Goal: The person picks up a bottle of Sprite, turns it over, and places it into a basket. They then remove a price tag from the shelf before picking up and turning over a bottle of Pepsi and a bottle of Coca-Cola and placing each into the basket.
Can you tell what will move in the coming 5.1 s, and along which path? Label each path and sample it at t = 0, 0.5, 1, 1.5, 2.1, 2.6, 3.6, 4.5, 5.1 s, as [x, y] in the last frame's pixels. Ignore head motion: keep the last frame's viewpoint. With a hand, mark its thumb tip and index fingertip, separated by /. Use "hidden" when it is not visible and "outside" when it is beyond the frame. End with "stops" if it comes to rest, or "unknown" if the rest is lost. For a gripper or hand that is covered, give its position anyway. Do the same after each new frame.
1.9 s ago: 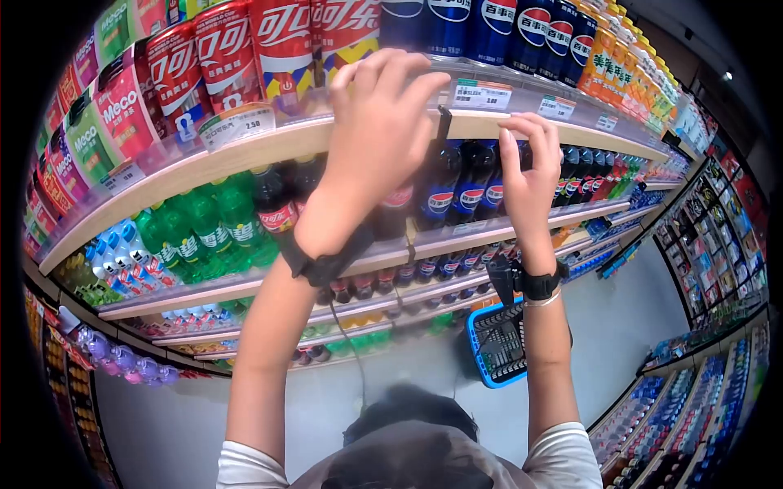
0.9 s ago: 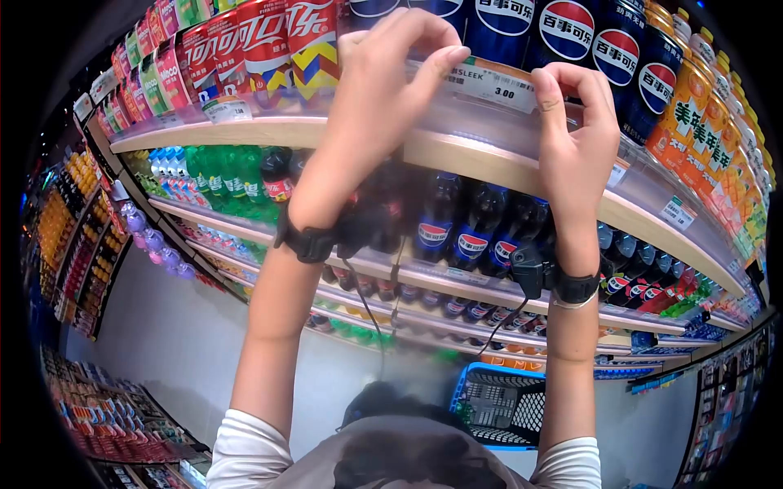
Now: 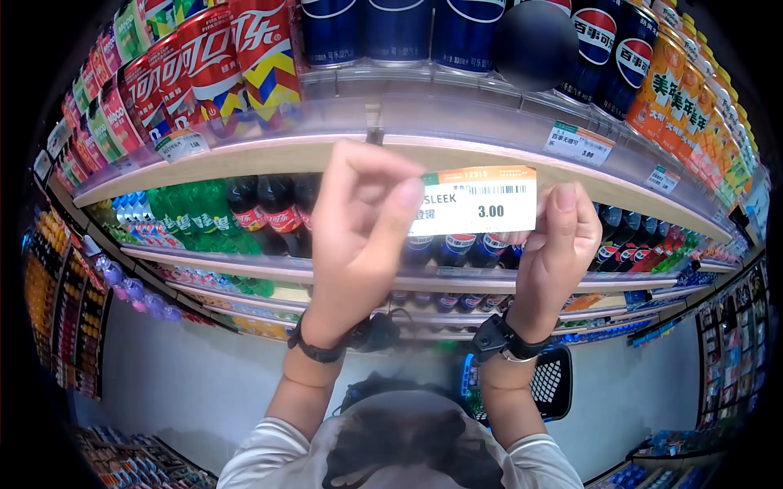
white 3.00 price tag: [472, 202] [457, 228] [450, 235] [469, 77] [460, 85] [461, 87] [457, 107] [452, 118] [452, 118]
left hand: [418, 191]/[411, 175] [447, 223]/[438, 189] [427, 197]/[438, 180] [441, 83]/[447, 55] [432, 88]/[433, 66] [432, 88]/[432, 69] [428, 93]/[438, 77] [406, 145]/[428, 104] [418, 259]/[405, 224]
right hand: [561, 192]/[530, 200] [465, 218]/[471, 224] [484, 208]/[457, 198] [485, 87]/[489, 74] [508, 84]/[499, 71] [508, 87]/[500, 73] [505, 107]/[501, 92] [510, 154]/[501, 113] [423, 311]/[424, 293]

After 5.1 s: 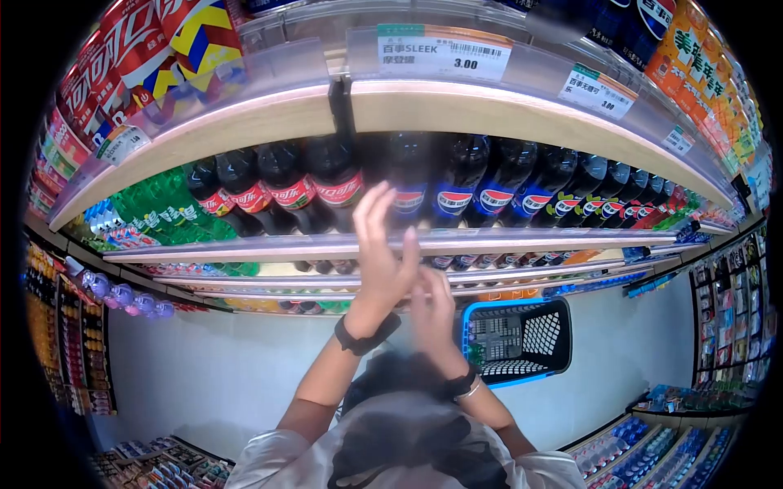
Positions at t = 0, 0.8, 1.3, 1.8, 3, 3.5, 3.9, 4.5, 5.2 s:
blue-capped Pepsi bottle: [407, 183] [375, 249] [389, 263] [478, 300] [582, 433] [604, 464] [651, 419] [638, 431] [643, 440]
left hand: [408, 228]/[389, 190] [407, 292]/[371, 245] [386, 310]/[371, 257] [480, 365]/[447, 291] [578, 445]/[563, 421] [597, 474]/[591, 455] [644, 424]/[637, 403] [629, 437]/[620, 416] [644, 442]/[635, 421]
right hand: [419, 285]/[417, 263] [405, 290]/[415, 230] [404, 318]/[396, 288] [461, 350]/[465, 314] [576, 448]/[567, 417] [606, 467]/[585, 445] [653, 422]/[636, 409] [643, 434]/[626, 413] [644, 444]/[636, 415]

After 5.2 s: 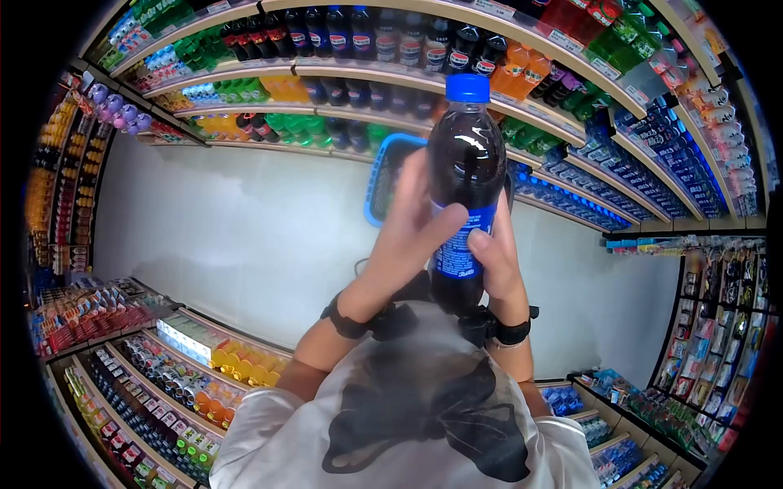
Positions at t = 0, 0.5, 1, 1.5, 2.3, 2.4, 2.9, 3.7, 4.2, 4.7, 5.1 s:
blue-capped Pepsi bottle: [462, 198] [459, 205] [449, 209] [457, 208] [473, 206] [467, 204] [420, 196] [432, 181] [471, 188] [485, 183] [468, 183]
left hand: [466, 207]/[446, 143] [408, 162]/[470, 148] [400, 170]/[470, 157] [443, 208]/[428, 165] [461, 215]/[433, 161] [457, 214]/[419, 158] [404, 202]/[372, 163] [426, 195]/[395, 140] [469, 188]/[449, 144] [494, 207]/[467, 154] [463, 178]/[465, 157]
right hand: [475, 229]/[470, 164] [490, 255]/[473, 190] [477, 244]/[459, 204] [481, 230]/[465, 205] [492, 248]/[489, 203] [497, 240]/[482, 198] [457, 214]/[429, 203] [443, 237]/[429, 197] [485, 224]/[462, 186] [485, 213]/[473, 186] [493, 217]/[482, 196]

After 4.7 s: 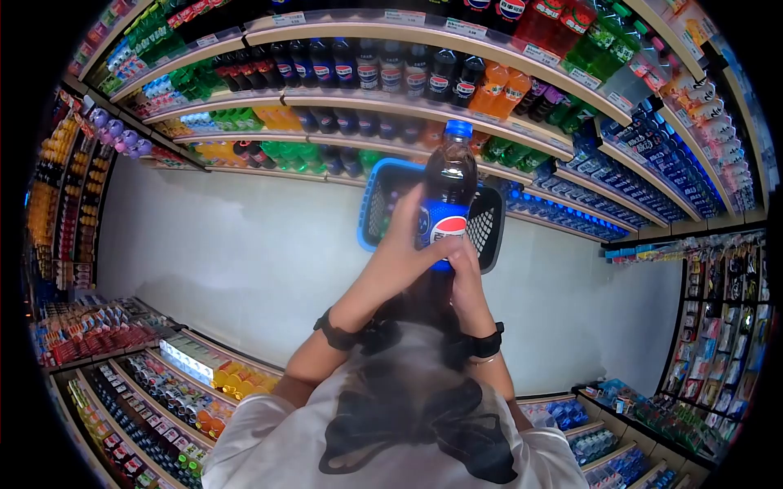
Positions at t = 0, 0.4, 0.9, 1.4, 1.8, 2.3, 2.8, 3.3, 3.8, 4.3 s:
blue-capped Pepsi bottle: [447, 214] [428, 215] [428, 231] [429, 231] [432, 227] [427, 220] [412, 216] [398, 228] [400, 229] [387, 234]
left hand: [454, 238]/[429, 186] [417, 214]/[424, 191] [411, 215]/[429, 208] [422, 223]/[427, 204] [426, 219]/[431, 198] [420, 209]/[423, 191] [391, 201]/[417, 197] [378, 211]/[386, 202] [389, 225]/[380, 201] [357, 225]/[386, 214]
right hand: [447, 244]/[438, 216] [455, 247]/[446, 226] [628, 458]/[649, 424] [635, 478]/[665, 447] [641, 460]/[684, 428] [609, 366]/[679, 332] [467, 200]/[451, 183] [427, 233]/[388, 232] [413, 238]/[401, 223] [398, 275]/[394, 235]

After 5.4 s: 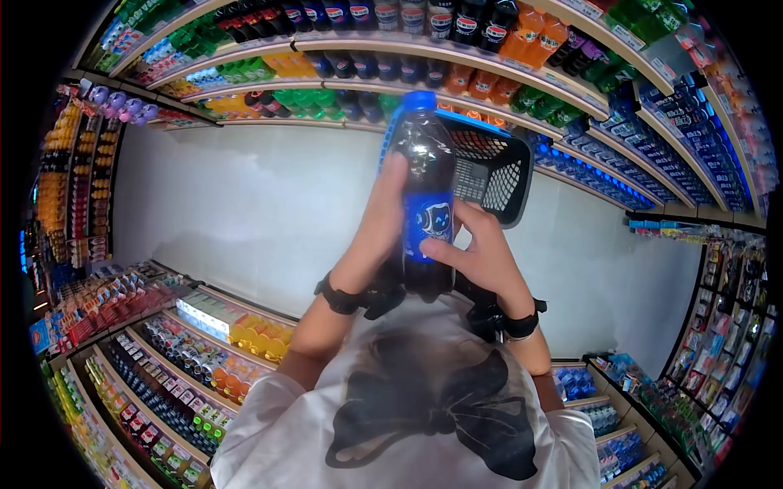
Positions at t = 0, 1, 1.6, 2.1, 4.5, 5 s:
blue-capped Pepsi bottle: [426, 202] [432, 197] [448, 155] [431, 157] hidden hidden
left hand: [385, 149]/[434, 156] [420, 216]/[421, 178] [452, 145]/[446, 150] [436, 152]/[427, 154] [187, 149]/[205, 136] outside
right hand: [421, 250]/[437, 218] [454, 189]/[427, 186] [458, 153]/[451, 152] [435, 154]/[429, 155] unknown

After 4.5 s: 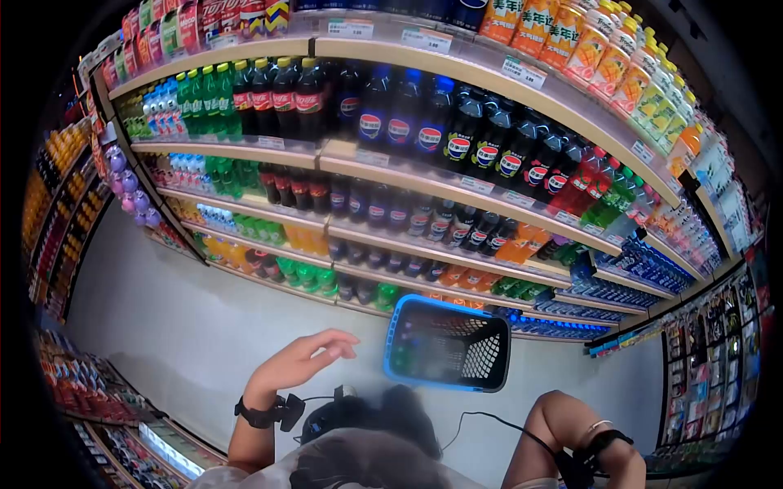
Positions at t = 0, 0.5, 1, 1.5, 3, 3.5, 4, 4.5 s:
black-capped Pepsi bottle with lime label: [461, 132] [461, 132] [471, 127] [475, 155] [499, 350] [511, 341] [524, 341] [550, 329]
left hand: [339, 355]/[355, 346] [426, 184]/[434, 175] [483, 113]/[470, 97] [483, 159]/[479, 131] [502, 370]/[492, 349] [510, 358]/[501, 333] [524, 359]/[515, 329] [566, 371]/[532, 308]

